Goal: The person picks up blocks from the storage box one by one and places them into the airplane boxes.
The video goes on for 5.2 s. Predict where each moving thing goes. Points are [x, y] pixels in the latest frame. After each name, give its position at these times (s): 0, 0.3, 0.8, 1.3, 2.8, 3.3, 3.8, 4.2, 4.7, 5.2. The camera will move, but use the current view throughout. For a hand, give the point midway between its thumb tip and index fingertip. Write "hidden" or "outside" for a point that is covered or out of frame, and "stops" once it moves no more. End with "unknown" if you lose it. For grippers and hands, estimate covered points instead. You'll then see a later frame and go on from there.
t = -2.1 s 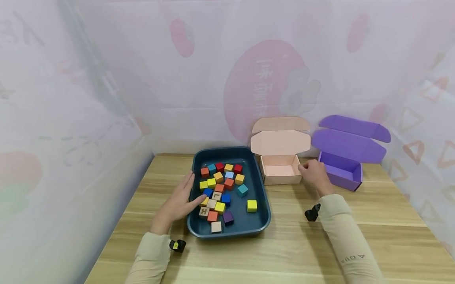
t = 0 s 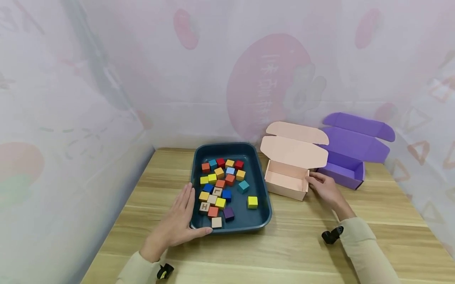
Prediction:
pink cardboard box: [290, 165] [293, 169] [296, 173] stops
yellow block: [252, 202] [252, 202] [252, 202] [252, 202] [252, 202] [252, 202] [252, 202] [250, 201] [248, 200] [252, 192]
right hand: [300, 174] [301, 180] [302, 188] [299, 188] [289, 207] [260, 200] [244, 205] [242, 206] [242, 203] [247, 196]

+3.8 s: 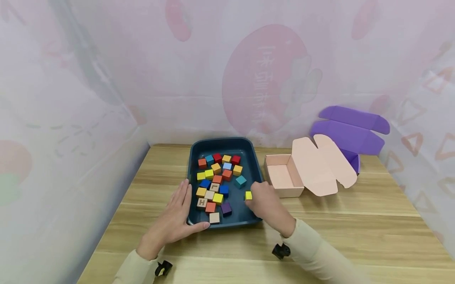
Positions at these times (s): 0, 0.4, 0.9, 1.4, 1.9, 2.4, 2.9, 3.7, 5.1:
yellow block: [249, 196] [247, 196] [245, 195] [250, 188] [277, 165] [273, 166] stops
right hand: [242, 201] [240, 201] [240, 198] [245, 191] [271, 173] [268, 171] [267, 173] [267, 171] [242, 175]

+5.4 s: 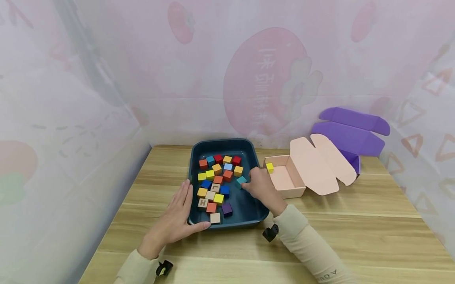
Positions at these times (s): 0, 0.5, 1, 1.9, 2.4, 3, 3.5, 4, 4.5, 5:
teal block: [241, 181] [241, 181] [241, 181] [266, 166] [282, 166] [279, 170] [278, 167] stops
right hand: [238, 184] [235, 184] [237, 185] [262, 171] [277, 172] [274, 168] [267, 169] [269, 169] [271, 172] [254, 177]

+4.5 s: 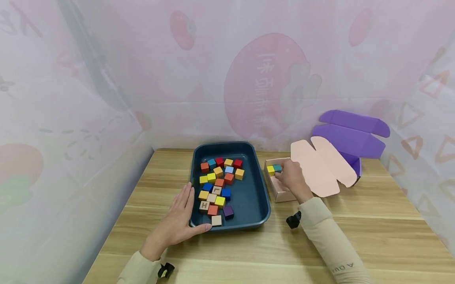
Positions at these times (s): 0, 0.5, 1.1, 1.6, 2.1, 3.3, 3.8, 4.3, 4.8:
purple block: [228, 212] [228, 212] [228, 212] [228, 211] [234, 204] [281, 177] [277, 183] [274, 181] [273, 177]
right hand: [271, 174] [255, 179] [226, 207] [222, 213] [228, 205] [276, 179] [272, 185] [270, 181] [269, 178]

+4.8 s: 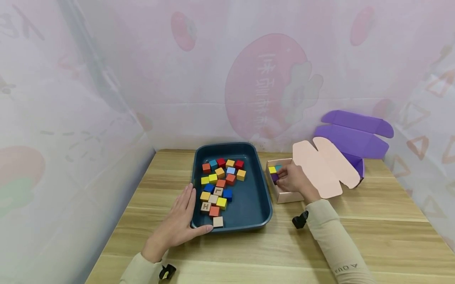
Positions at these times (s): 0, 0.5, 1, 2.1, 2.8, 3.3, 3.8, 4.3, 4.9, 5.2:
dark blue block: [227, 194] [227, 194] [227, 194] [228, 193] [232, 191] [251, 176] [276, 167] [288, 169] [287, 173] [286, 173]
right hand: [271, 178] [271, 177] [263, 172] [225, 196] [228, 190] [248, 177] [272, 169] [282, 173] stops

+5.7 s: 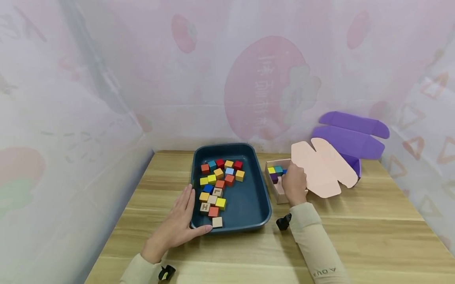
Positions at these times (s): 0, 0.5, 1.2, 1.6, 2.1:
right hand: [280, 172] [281, 171] [280, 170] [272, 171] [240, 168]

